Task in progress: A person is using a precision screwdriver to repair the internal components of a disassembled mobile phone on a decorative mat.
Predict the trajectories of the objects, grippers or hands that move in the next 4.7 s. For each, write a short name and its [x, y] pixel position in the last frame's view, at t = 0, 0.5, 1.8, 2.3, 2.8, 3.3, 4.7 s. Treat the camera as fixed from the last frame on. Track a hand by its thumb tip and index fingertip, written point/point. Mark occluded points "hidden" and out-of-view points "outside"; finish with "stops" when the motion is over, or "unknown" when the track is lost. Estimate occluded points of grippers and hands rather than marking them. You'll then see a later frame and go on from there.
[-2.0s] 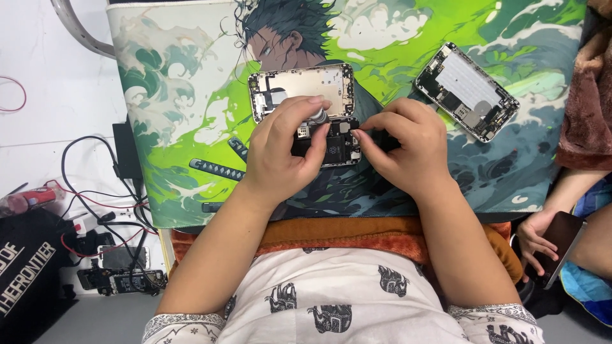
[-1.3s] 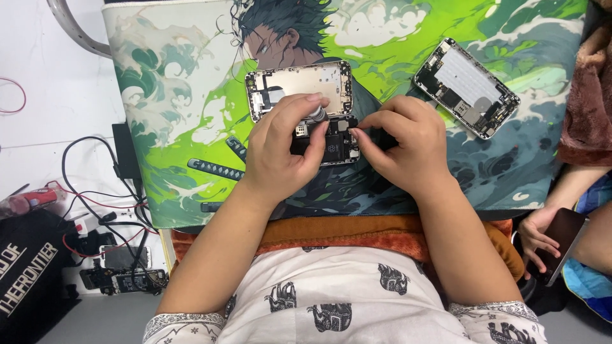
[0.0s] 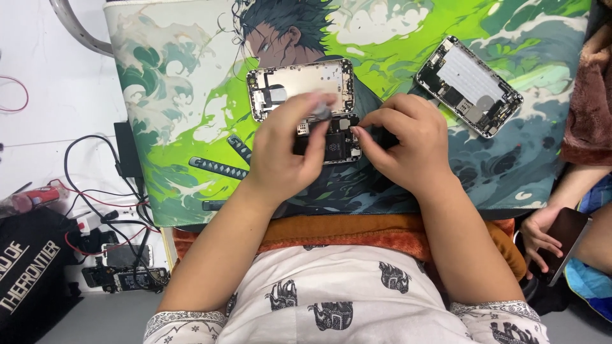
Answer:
grey precision screwdriver: [320, 113] [300, 84] [320, 122] [289, 114] [296, 118] [304, 137] [269, 101]
left hand: [326, 124]/[317, 96] [313, 101]/[291, 65] [336, 128]/[318, 105] [304, 121]/[284, 95] [308, 122]/[297, 103] [307, 128]/[313, 131] [287, 114]/[246, 77]
right hand: [359, 130]/[366, 125] [358, 131]/[364, 125] [350, 133]/[354, 112] [360, 121]/[370, 124] stops

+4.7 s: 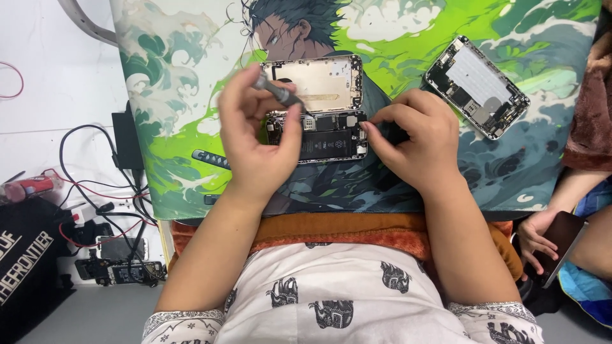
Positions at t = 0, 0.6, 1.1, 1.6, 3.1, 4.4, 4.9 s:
grey precision screwdriver: [279, 94] [302, 105] [310, 119] [309, 120] [323, 113] [333, 115] [330, 115]
left hand: [296, 108]/[258, 68] [312, 117]/[293, 87] [311, 134]/[311, 109] [308, 135]/[314, 108] [328, 120]/[318, 94] [332, 123]/[337, 99] [331, 121]/[334, 96]

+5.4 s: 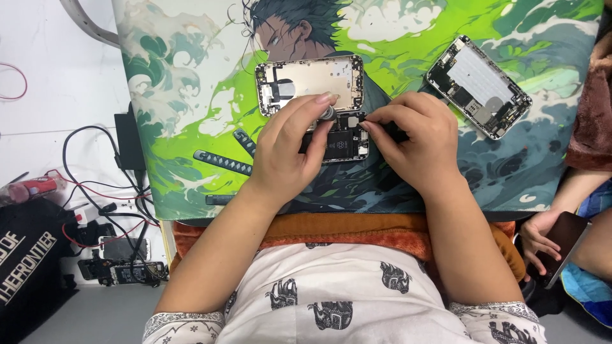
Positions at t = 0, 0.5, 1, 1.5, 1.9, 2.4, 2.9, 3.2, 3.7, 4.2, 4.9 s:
grey precision screwdriver: [326, 113] [326, 114] [325, 113] [325, 113] [325, 112] [326, 113] [326, 113] [325, 112] [345, 133] [329, 129] [319, 122]
left hand: [330, 118]/[330, 94] [329, 120]/[330, 96] [328, 119]/[328, 94] [330, 119]/[328, 95] [329, 118]/[327, 94] [331, 120]/[328, 94] [330, 119]/[328, 93] [329, 121]/[326, 93] [353, 138]/[351, 119] [335, 135]/[316, 112] [327, 132]/[316, 101]
right hand: [370, 120]/[372, 119] [371, 118]/[372, 117] [369, 119]/[373, 120] [371, 117]/[372, 117] [370, 118]/[374, 119] [367, 119]/[381, 126] [385, 114]/[390, 126] [370, 119]/[375, 121] [360, 123]/[361, 130] [369, 119]/[371, 121] [374, 112]/[370, 112]

